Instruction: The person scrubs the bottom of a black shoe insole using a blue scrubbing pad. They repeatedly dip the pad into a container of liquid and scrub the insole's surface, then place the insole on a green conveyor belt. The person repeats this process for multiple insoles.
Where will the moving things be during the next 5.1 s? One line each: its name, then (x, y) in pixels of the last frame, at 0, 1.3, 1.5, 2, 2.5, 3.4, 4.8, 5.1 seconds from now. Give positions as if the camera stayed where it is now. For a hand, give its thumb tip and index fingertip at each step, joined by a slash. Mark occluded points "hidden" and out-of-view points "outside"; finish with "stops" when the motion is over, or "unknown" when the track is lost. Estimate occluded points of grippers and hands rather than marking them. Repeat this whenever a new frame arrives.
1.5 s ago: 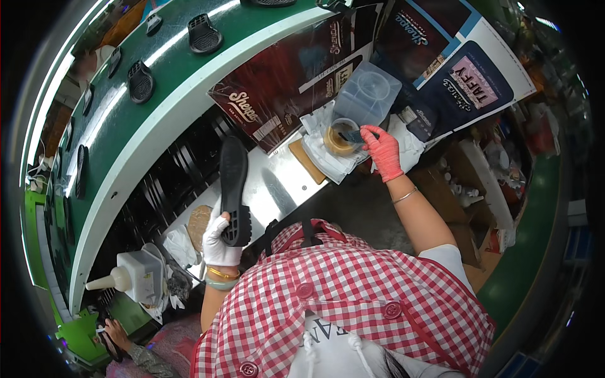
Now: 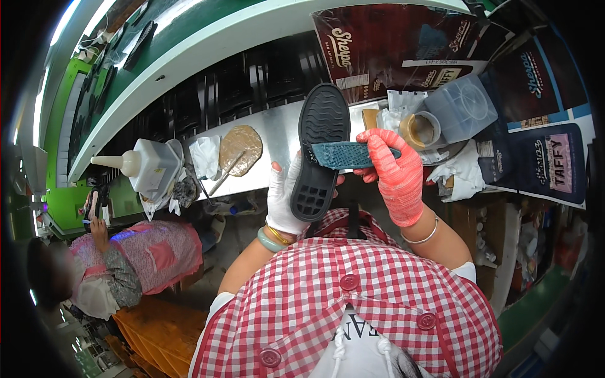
blue scrubbing pad brush: (348, 155) (334, 192) (327, 194) (348, 197) (434, 132) (382, 155) (379, 155) (369, 188)
black shoe sole: (320, 151) (340, 193) (343, 197) (345, 202) (311, 163) (333, 139) (347, 143) (347, 144)
left hand: (267, 162)/(314, 147) (303, 150)/(351, 162) (309, 150)/(352, 170) (311, 148)/(347, 181) (277, 155)/(300, 148) (301, 155)/(332, 148) (313, 173)/(347, 158) (306, 166)/(341, 153)
right hand: (374, 138)/(359, 138) (337, 164)/(334, 172) (326, 173)/(325, 175) (354, 178)/(351, 182) (456, 129)/(449, 128) (417, 143)/(401, 142) (410, 139)/(393, 140) (395, 171)/(379, 175)

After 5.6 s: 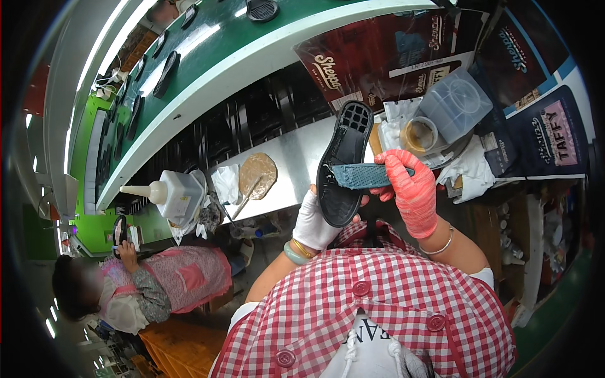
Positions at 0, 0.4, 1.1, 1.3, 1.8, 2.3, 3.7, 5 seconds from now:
blue scrubbing pad brush: (365, 176) (357, 204) (330, 208) (338, 209) (352, 208) (342, 205) (419, 105) (430, 125)
black shoe sole: (343, 163) (348, 167) (347, 208) (352, 210) (344, 215) (346, 212) (243, 114) (212, 54)
left hand: (308, 183)/(344, 171) (306, 181)/(341, 172) (316, 184)/(345, 196) (314, 188)/(339, 204) (311, 189)/(337, 207) (311, 190)/(341, 203) (230, 179)/(187, 150) (153, 94)/(174, 60)
right hand: (390, 159)/(377, 161) (376, 182)/(365, 186) (328, 191)/(331, 193) (335, 192)/(337, 194) (353, 196)/(351, 196) (366, 203)/(357, 196) (451, 108)/(438, 101) (458, 132)/(449, 124)

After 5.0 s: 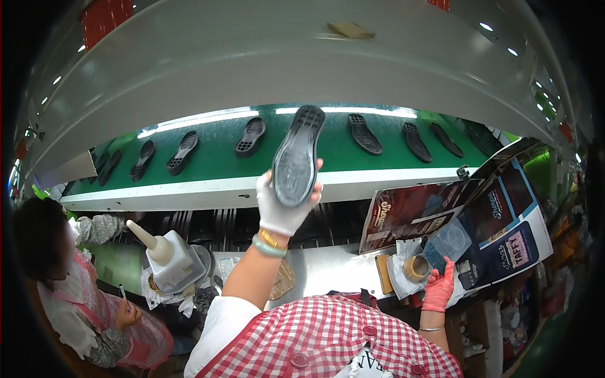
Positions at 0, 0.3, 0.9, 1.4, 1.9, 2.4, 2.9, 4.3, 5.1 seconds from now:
blue scrubbing pad brush: (435, 258) (432, 255) (427, 251) (415, 237) (408, 245) (428, 269) hidden hidden (349, 255)
black shoe sole: (298, 156) (317, 137) stops
black shoe sole: (251, 136) (251, 136) (256, 132) (249, 151) (321, 258) (331, 274) (326, 278) stops
left hand: (272, 169)/(305, 152) (325, 165)/(337, 169) (261, 144)/(244, 134) (251, 195)/(221, 168) (325, 294)/(309, 272) (365, 289)/(360, 276) outside/(506, 372) (292, 309)/(304, 295) (303, 312)/(313, 304)
right hand: (454, 262)/(447, 257) (450, 258)/(443, 254) (447, 254)/(440, 250) (435, 238)/(429, 234) (426, 244)/(418, 239) (446, 265)/(437, 264) (424, 260)/(415, 258) (389, 246)/(381, 246) (366, 253)/(364, 249)

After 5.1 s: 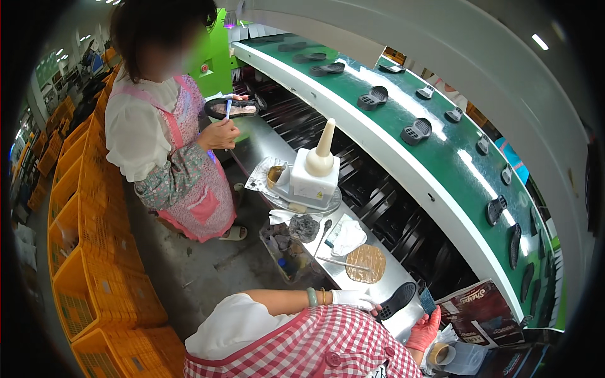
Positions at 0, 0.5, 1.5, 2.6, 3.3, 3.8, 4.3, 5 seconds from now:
blue scrubbing pad brush: (427, 302) (430, 305) hidden hidden hidden hidden (428, 338) (441, 367)
black shoe sole: (395, 301) (397, 300) hidden (413, 295) (413, 295) (413, 295) (413, 295) (400, 299)
left hand: (369, 309)/(379, 310) (380, 309)/(388, 311) (499, 362)/(515, 358) unknown
right hand: (438, 311)/(438, 307) (441, 313)/(441, 308) (435, 322)/(435, 317) (432, 322)/(432, 317) (433, 319)/(432, 315) (436, 321)/(435, 317) (437, 346)/(435, 342) (449, 375)/(447, 371)

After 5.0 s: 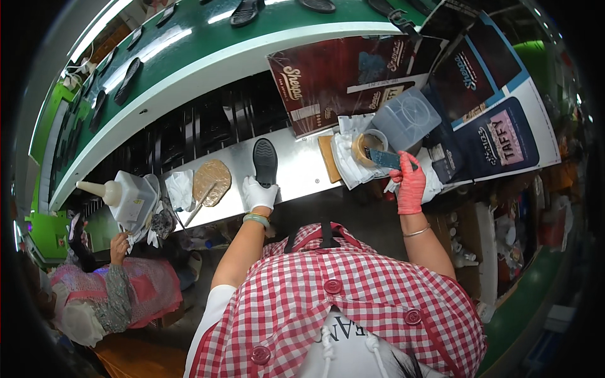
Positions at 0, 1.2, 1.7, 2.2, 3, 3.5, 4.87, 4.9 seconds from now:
blue scrubbing pad brush: (386, 159) (374, 157) (311, 161) (305, 169) (308, 192) (305, 200) (382, 149) (381, 150)
black shoe sole: (265, 164) (281, 178) (279, 169) (279, 164) (287, 160) (303, 185) (261, 160) (267, 165)
left hand: (273, 185)/(255, 178) (250, 182)/(280, 177) (236, 180)/(279, 170) (239, 176)/(278, 160) (250, 167)/(288, 152) (269, 164)/(314, 166) (245, 170)/(259, 156) (241, 171)/(260, 159)
right hand: (405, 156)/(400, 154) (394, 147)/(389, 149) (331, 143)/(320, 141) (323, 154)/(313, 154) (321, 179)/(312, 178) (314, 177)/(308, 185) (393, 141)/(390, 142) (391, 141)/(389, 142)

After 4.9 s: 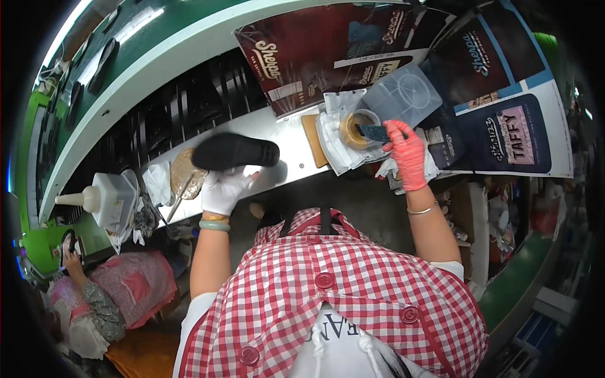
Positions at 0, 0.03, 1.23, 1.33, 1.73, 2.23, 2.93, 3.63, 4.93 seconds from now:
blue scrubbing pad brush: (375, 133) (374, 133) (293, 170) (294, 168) (304, 143) (299, 163) (290, 204) (259, 206) (319, 199)
black shoe sole: (235, 152) (243, 157) (266, 152) (266, 153) (270, 156) (271, 153) (273, 159) (278, 202) (277, 202)
left hand: (219, 164)/(235, 145) (216, 164)/(236, 148) (239, 185)/(276, 162) (242, 186)/(278, 164) (251, 203)/(278, 166) (247, 192)/(281, 165) (232, 179)/(274, 164) (249, 174)/(281, 181) (249, 171)/(275, 197)
right hand: (388, 125)/(384, 125) (386, 125)/(383, 125) (317, 153)/(304, 149) (316, 154)/(305, 147) (333, 130)/(318, 122) (324, 140)/(308, 140) (304, 186)/(294, 187) (258, 186)/(260, 189) (331, 181)/(324, 183)

